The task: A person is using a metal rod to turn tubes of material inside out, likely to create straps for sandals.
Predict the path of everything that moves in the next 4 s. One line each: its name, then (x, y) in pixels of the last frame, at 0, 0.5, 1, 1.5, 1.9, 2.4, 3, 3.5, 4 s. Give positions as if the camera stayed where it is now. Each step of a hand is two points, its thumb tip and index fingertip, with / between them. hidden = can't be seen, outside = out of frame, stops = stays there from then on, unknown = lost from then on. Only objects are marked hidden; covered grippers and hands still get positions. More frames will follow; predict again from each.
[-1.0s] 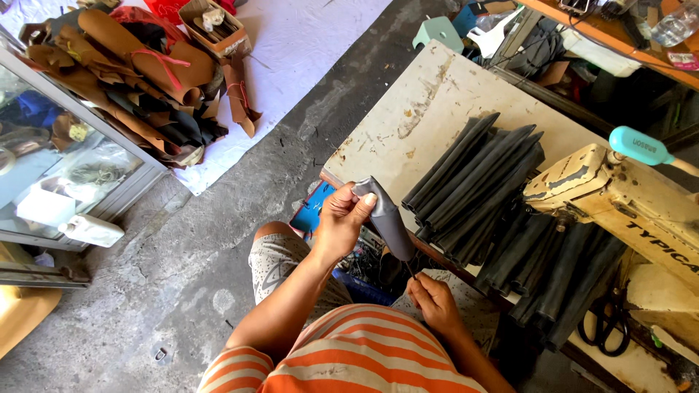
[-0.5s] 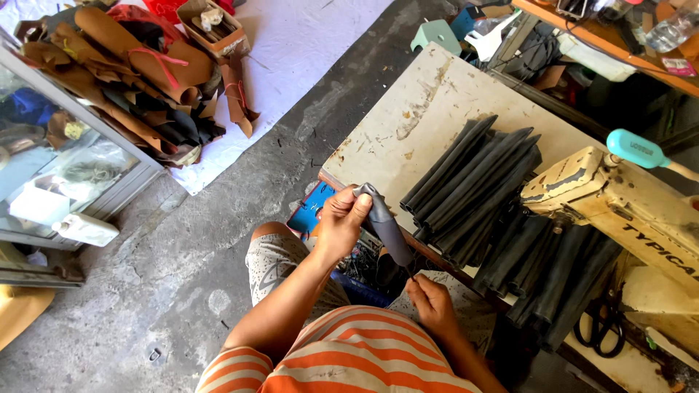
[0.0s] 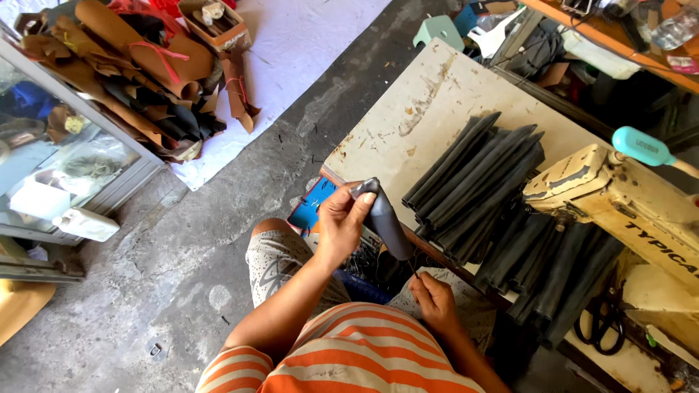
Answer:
dark grey material tube: (387, 222) (384, 224) (405, 244) (405, 205) (394, 186) (367, 168) (387, 175) (492, 224) (515, 222)
thin metal rod with handle: (414, 272) (413, 280) (411, 292) (408, 307) (406, 322) (391, 295) (424, 301) (501, 351) hidden
left hand: (371, 197)/(376, 195) (378, 204)/(386, 205) (412, 233)/(411, 240) (423, 230)/(425, 224) (398, 204)/(405, 222) (367, 169)/(378, 182) (389, 183)/(396, 192) (484, 236)/(496, 241) (495, 218)/(510, 239)
right hand: (414, 282)/(412, 296) (416, 295)/(417, 311) (403, 262)/(402, 269) (417, 281)/(415, 295) (392, 270)/(386, 294) (381, 320)/(378, 324) (415, 319)/(405, 296) (495, 352)/(483, 319) (516, 338)/(512, 357)

